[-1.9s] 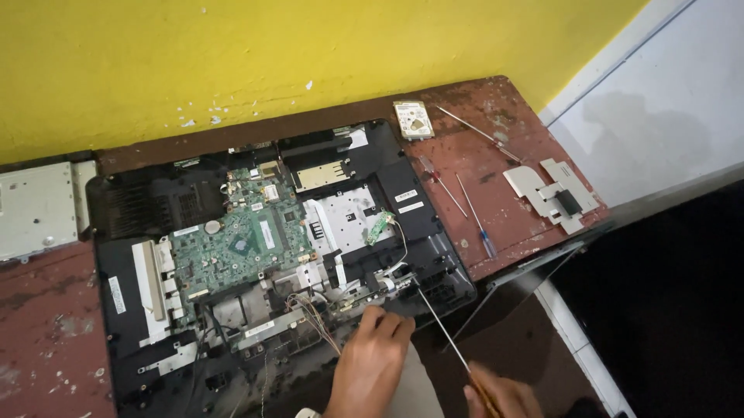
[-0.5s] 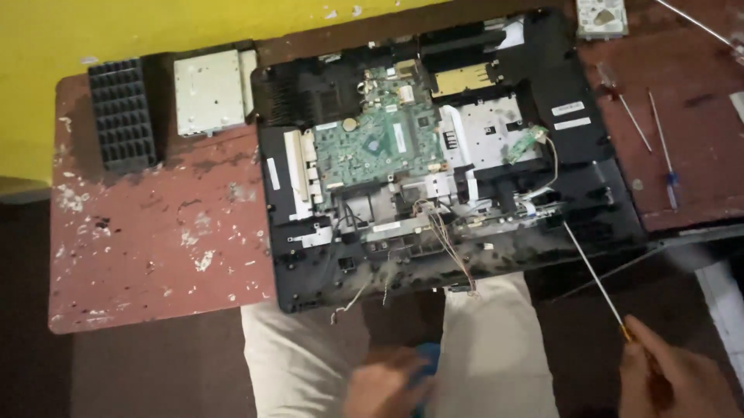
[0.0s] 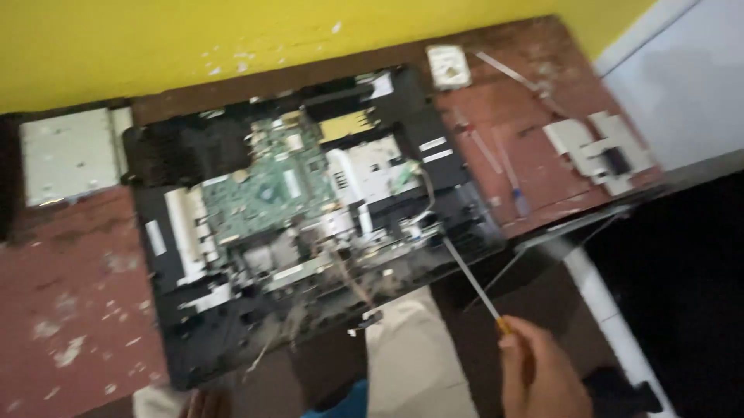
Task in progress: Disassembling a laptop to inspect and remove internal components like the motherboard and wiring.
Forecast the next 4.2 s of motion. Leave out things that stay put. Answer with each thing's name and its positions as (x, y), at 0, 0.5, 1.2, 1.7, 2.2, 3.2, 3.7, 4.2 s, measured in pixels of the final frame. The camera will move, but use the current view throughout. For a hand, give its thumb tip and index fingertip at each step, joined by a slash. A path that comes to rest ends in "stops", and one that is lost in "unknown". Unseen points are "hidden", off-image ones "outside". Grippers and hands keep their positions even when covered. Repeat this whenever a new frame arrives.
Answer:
long screwdriver with amber handle: (491, 307) (494, 302) (493, 301) (497, 301) (496, 301) (510, 306) (493, 351) (480, 386)
left hand: (245, 392)/(240, 378) (439, 355)/(442, 329) (423, 285)/(438, 261) (424, 288)/(438, 263) (425, 284)/(438, 263) (399, 299)/(433, 265) (308, 318)/(367, 330) (222, 348)/(249, 378)
right hand: (512, 338)/(509, 317) (501, 327)/(501, 310) (502, 329)/(506, 310) (516, 317)/(530, 304) (506, 336)/(511, 308) (524, 342)/(529, 327) unknown

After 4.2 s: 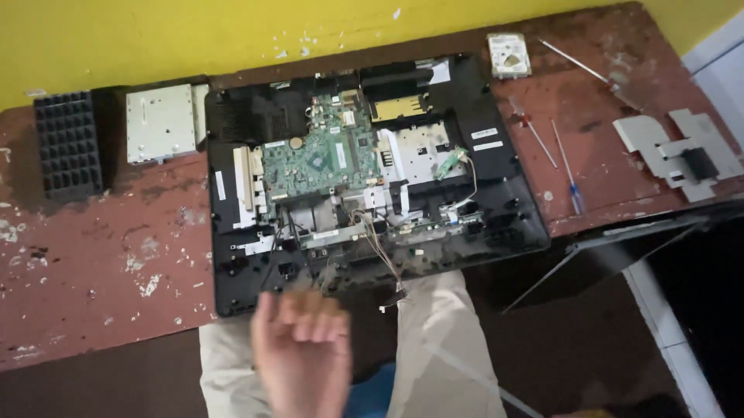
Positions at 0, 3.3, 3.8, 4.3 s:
long screwdriver with amber handle: (511, 399) (543, 355) (538, 330) (521, 319)
left hand: (267, 295)/(287, 324) (378, 286)/(412, 304) (475, 248)/(466, 215) (453, 237)/(450, 232)
right hand: outside/(615, 388) (571, 402)/(554, 376) (562, 368)/(548, 344) (540, 352)/(527, 330)

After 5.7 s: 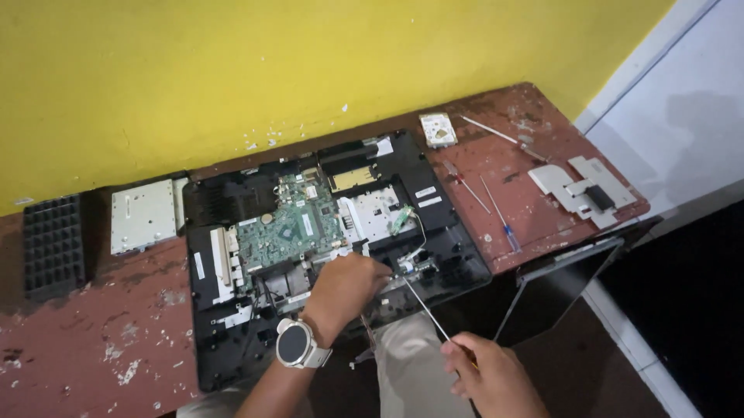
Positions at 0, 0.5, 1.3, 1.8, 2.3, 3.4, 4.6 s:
long screwdriver with amber handle: (445, 336) (444, 346) (444, 353) (455, 374) hidden (449, 355) (450, 345)
left hand: (386, 278)/(387, 280) (385, 280)/(390, 277) (385, 280)/(387, 285) (413, 336)/(429, 328) (418, 320)/(417, 295) stops
right hand: (452, 349)/(442, 357) (431, 326)/(418, 337) (421, 319)/(417, 328) (457, 385)/(457, 365) unknown

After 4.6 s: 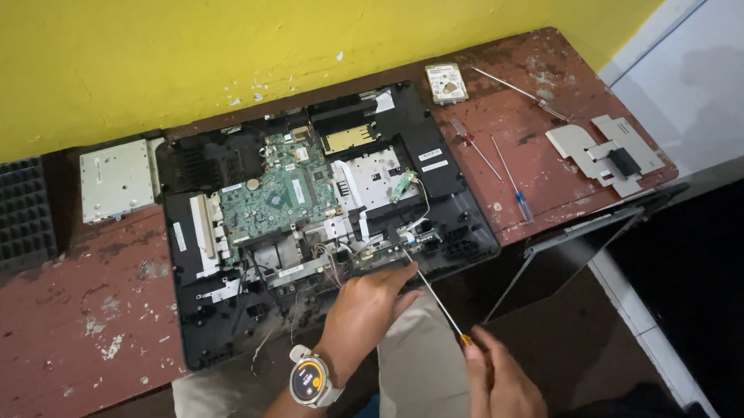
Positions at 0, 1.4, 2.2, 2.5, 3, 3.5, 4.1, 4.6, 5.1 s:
left hand: (418, 296)/(415, 265) (409, 297)/(401, 283) (409, 298)/(400, 289) stops

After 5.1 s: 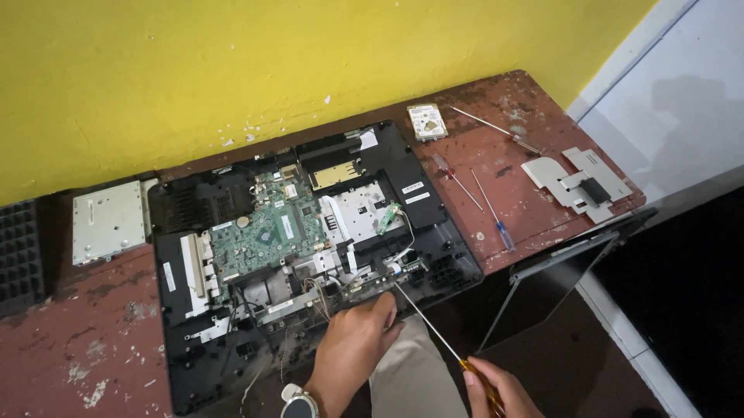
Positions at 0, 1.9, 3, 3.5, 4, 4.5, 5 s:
long screwdriver with amber handle: (451, 349) (454, 374) (424, 377) (410, 368) (407, 367) (406, 366) (413, 360)
left hand: (398, 329)/(385, 323) (212, 311)/(246, 331) (330, 300)/(327, 288) (348, 305)/(351, 288) (349, 296)/(349, 292) (350, 296)/(349, 292) (348, 294)/(345, 304)
right hand: (466, 374)/(467, 358) (487, 412)/(480, 380) (449, 410)/(432, 388) (429, 400)/(415, 374) (425, 396)/(410, 373) (417, 392)/(425, 370) (436, 389)/(439, 358)

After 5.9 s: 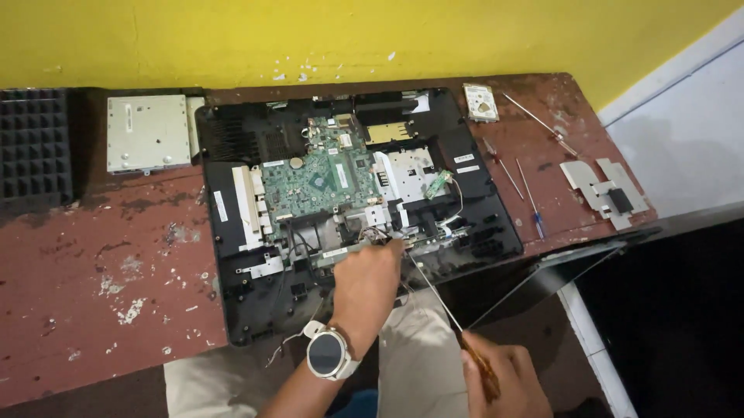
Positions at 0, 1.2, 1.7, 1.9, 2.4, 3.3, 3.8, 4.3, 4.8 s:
left hand: (377, 264)/(387, 266) (374, 267)/(386, 273) (371, 266)/(386, 268) (372, 265)/(387, 271) (380, 258)/(387, 264) (388, 254)/(392, 258) (398, 250)/(394, 255) stops
right hand: (467, 355)/(466, 335) (485, 343)/(472, 337) (471, 351)/(462, 335) (476, 353)/(468, 331) (467, 353)/(473, 329) (478, 347)/(484, 324) (463, 346)/(474, 320) (483, 344)/(473, 327) (479, 345)/(472, 336)

